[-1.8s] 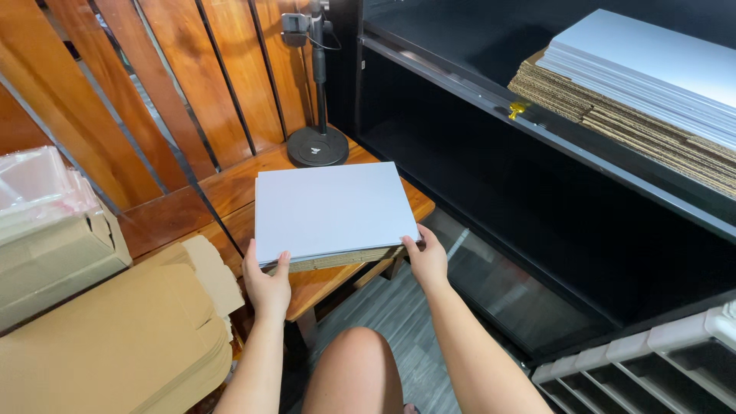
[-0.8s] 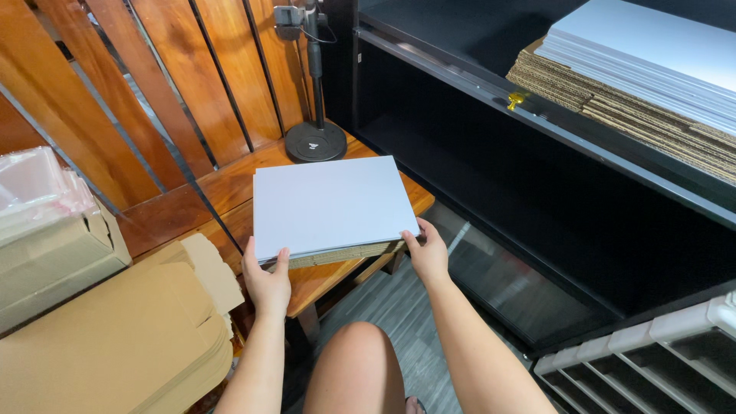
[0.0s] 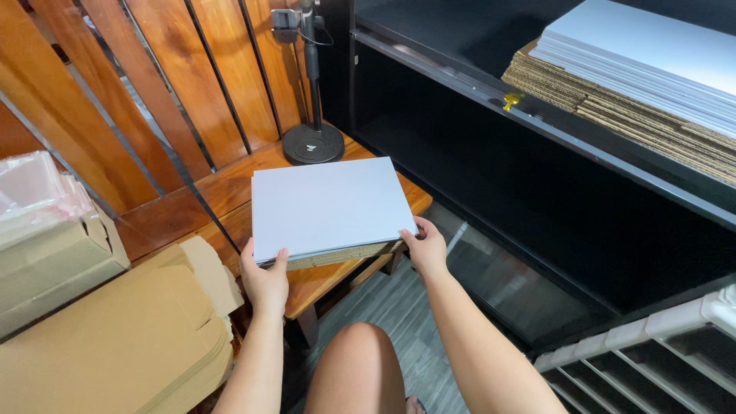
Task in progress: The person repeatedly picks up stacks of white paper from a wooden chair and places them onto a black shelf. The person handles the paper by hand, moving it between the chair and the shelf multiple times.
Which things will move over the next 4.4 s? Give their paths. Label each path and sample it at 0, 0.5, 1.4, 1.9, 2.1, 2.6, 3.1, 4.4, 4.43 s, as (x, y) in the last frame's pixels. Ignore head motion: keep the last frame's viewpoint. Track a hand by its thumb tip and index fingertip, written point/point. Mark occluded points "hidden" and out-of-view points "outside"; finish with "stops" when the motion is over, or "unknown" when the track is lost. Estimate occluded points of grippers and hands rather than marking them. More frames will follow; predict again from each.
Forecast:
thin stack of white paper: (330, 207) (330, 206) (331, 196) (353, 137) (388, 92) (579, 18) (685, 11) (680, 42) (682, 40)
left hand: (284, 250)/(250, 242) (283, 248)/(249, 240) (280, 241)/(243, 231) (285, 196)/(243, 178) (305, 159)/(262, 137) (462, 60)/(426, 32) (548, 25)/outside (566, 33)/(554, 23) (566, 34)/(554, 23)
right hand: (401, 231)/(414, 220) (402, 231)/(413, 219) (414, 220)/(422, 208) (470, 158)/(477, 141) (530, 121)/(538, 102) outside outside outside outside

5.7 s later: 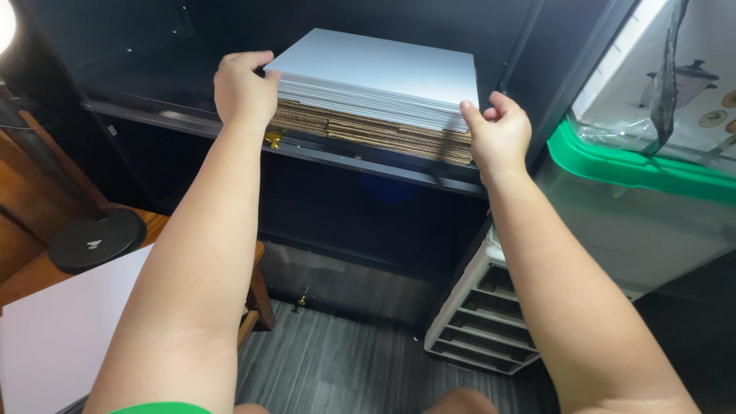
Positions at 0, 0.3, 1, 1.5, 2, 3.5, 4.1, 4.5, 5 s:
thin stack of white paper: (86, 322) (86, 322) (86, 322) (86, 322) (37, 363) (37, 360) stops
left hand: (274, 72)/(271, 55) (225, 127)/(221, 111) (86, 388)/(61, 382) (58, 406)/(7, 411) (49, 409)/outside outside stops
right hand: (466, 102)/(493, 94) (447, 145)/(465, 123) (282, 281)/(280, 265) (219, 321)/(219, 300) (212, 318)/(214, 295) (228, 338)/(218, 299) (230, 343)/(218, 299) stops

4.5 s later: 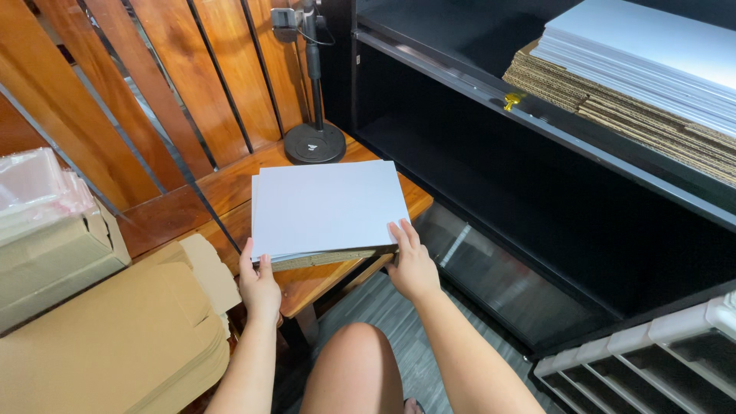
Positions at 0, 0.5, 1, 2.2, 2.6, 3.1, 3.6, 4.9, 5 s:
thin stack of white paper: (330, 207) (330, 208) (330, 207) (331, 208) (329, 206) (326, 207) (325, 208) (321, 200) (320, 193)
left hand: (262, 255)/(249, 239) (262, 256)/(248, 241) (263, 256)/(248, 242) (267, 256)/(250, 242) (263, 257)/(250, 242) (260, 250)/(244, 244) (260, 248)/(247, 246) (251, 240)/(239, 236) (250, 236)/(236, 232)
right hand: (389, 268)/(393, 227) (389, 269)/(393, 227) (389, 268)/(392, 227) (399, 235)/(409, 228) (404, 230)/(412, 223) (405, 228)/(409, 221) (404, 229)/(409, 225) (406, 222)/(409, 215) (407, 216)/(411, 210)

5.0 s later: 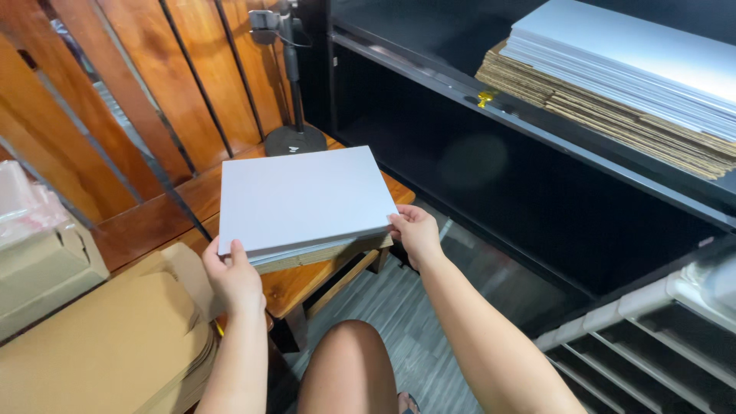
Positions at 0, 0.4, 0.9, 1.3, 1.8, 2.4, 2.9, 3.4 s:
thin stack of white paper: (304, 197) (334, 156) (446, 75) (584, 13) (663, 22) (664, 30) (648, 41) (649, 43)
left hand: (235, 242)/(220, 239) (263, 220)/(239, 208) (346, 129)/(308, 114) (459, 39)/(425, 20) (537, 33)/(505, 8) (544, 31)/(523, 12) (539, 35)/(516, 20) (532, 35)/(515, 19)
right hand: (392, 215)/(395, 209) (433, 169)/(434, 160) (590, 108)/(591, 100) (725, 77)/(731, 73) outside outside outside (728, 104)/outside

